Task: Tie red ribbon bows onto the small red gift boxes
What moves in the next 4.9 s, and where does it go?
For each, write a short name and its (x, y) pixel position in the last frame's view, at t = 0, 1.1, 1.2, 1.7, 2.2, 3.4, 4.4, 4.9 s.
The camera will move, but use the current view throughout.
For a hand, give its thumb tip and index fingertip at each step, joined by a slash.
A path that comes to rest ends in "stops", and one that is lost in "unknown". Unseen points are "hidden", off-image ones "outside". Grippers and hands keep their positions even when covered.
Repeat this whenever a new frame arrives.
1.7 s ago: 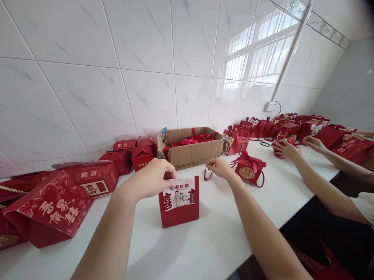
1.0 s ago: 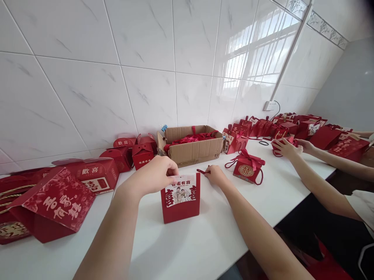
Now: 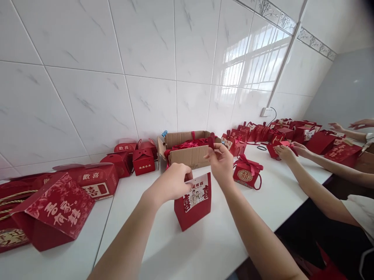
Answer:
red gift box with wedding couple picture: (193, 202) (192, 223) (192, 223) (192, 223) (192, 223) (192, 223) (192, 223) (198, 196)
dark red handle strap: (211, 143) (199, 161) (199, 161) (196, 163) (193, 164) (191, 176) (203, 170) (211, 169)
left hand: (189, 186)/(189, 187) (199, 175)/(198, 169) (199, 175)/(198, 169) (193, 169)/(193, 166) (194, 168)/(185, 160) (190, 170)/(187, 174) (213, 197)/(201, 191) (197, 181)/(193, 180)
right hand: (208, 149)/(207, 149) (198, 171)/(197, 168) (198, 172)/(196, 168) (198, 171)/(194, 168) (197, 173)/(192, 166) (197, 174)/(191, 171) (206, 164)/(205, 161) (214, 162)/(212, 160)

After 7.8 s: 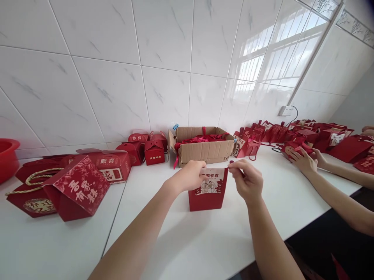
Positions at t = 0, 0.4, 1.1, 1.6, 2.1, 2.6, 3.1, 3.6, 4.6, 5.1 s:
red gift box with wedding couple picture: (207, 189) (206, 191) (205, 192) (186, 175) (186, 183) (186, 194) (206, 204) (202, 211) (198, 195) (193, 189)
dark red handle strap: (226, 172) (218, 166) (209, 169) (195, 152) (199, 181) (209, 160) (224, 141) (218, 147) (208, 151) (214, 146)
left hand: (207, 177)/(203, 177) (205, 178)/(203, 177) (212, 175)/(199, 178) (186, 155)/(167, 166) unknown
right hand: (232, 168)/(229, 168) (216, 172)/(210, 175) (209, 170)/(216, 166) (216, 160)/(215, 164) (217, 168)/(203, 165) (218, 149)/(219, 131) (225, 137)/(230, 131) (230, 139)/(223, 130) (201, 164)/(193, 137) (212, 159)/(202, 131)

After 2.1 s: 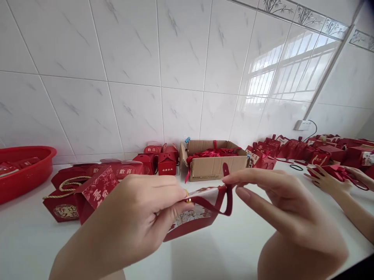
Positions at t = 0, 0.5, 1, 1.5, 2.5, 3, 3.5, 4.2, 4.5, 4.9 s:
red gift box with wedding couple picture: (205, 201) (206, 213) (227, 226) (221, 233) (218, 215) (212, 208) (223, 220) (228, 194) (235, 193) (231, 201)
dark red handle strap: (222, 202) (231, 180) (245, 162) (238, 166) (227, 169) (234, 165) (245, 158) (249, 178) (246, 184) (247, 183)
right hand: (239, 189)/(226, 186) (240, 170)/(241, 154) (247, 159)/(253, 155) (252, 161)/(246, 154) (221, 183)/(213, 156) (233, 179)/(223, 151) (252, 158)/(249, 142) (242, 170)/(235, 162) (233, 179)/(229, 174) (233, 180)/(231, 175)

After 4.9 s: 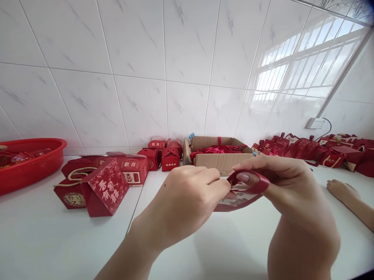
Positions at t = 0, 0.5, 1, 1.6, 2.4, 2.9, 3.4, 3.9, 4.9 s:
red gift box with wedding couple picture: (236, 199) (230, 202) (220, 216) (237, 179) (247, 195) (229, 202) (214, 197) (212, 204) (211, 192)
dark red handle strap: (254, 181) (252, 182) (255, 192) (253, 206) (265, 213) (259, 201) (241, 170) (222, 158) (222, 159)
left hand: (212, 184)/(218, 195) (217, 186)/(217, 195) (224, 183)/(223, 182) (223, 180)/(226, 189) (225, 185)/(231, 195) (225, 185)/(228, 188) (218, 170)/(220, 175) (213, 166)/(221, 161) (213, 166)/(213, 168)
right hand: (239, 177)/(237, 172) (236, 179)/(231, 176) (240, 183)/(232, 184) (250, 197)/(247, 185) (248, 199)/(241, 191) (248, 196)/(231, 188) (219, 183)/(224, 175) (211, 168)/(215, 168) (212, 166)/(217, 171)

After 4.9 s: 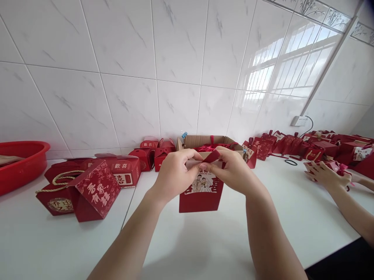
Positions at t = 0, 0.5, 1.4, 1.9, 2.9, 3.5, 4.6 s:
red gift box with wedding couple picture: (201, 189) (204, 198) (209, 193) (198, 191) (199, 191) (200, 191) (202, 189)
dark red handle strap: (212, 157) (209, 173) (209, 166) (201, 163) (200, 164) (201, 164) (202, 168)
left hand: (203, 164)/(203, 166) (205, 181)/(203, 179) (200, 188)/(191, 175) (202, 173)/(199, 175) (195, 175)/(192, 179) (197, 177)/(199, 178) (184, 206)/(186, 186)
right hand: (202, 164)/(207, 169) (208, 167)/(213, 174) (215, 164)/(205, 164) (208, 166)/(204, 160) (206, 171)/(206, 174) (208, 173)/(207, 175) (200, 165)/(201, 166)

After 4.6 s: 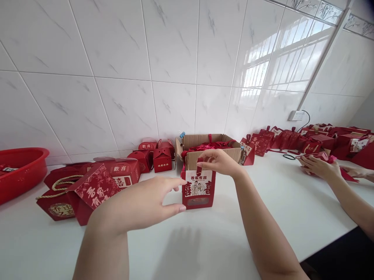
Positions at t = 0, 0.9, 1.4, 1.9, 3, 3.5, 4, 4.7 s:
red gift box with wedding couple picture: (199, 188) (262, 173) (278, 171) stops
dark red handle strap: (199, 167) (251, 159) (280, 155) stops
red floral gift box with calligraphy: (93, 191) (93, 191) (93, 191) (90, 193) (139, 179) stops
cardboard box of red ribbons: (208, 149) (208, 149) (208, 149) (208, 149) (222, 159) (219, 161) stops
left hand: (181, 205)/(183, 186) (186, 247)/(195, 210) (138, 185)/(135, 161) (87, 192)/(38, 181) (202, 188)/(203, 187) (203, 192)/(204, 189) stops
right hand: (197, 165)/(197, 165) (262, 142)/(262, 136) unknown

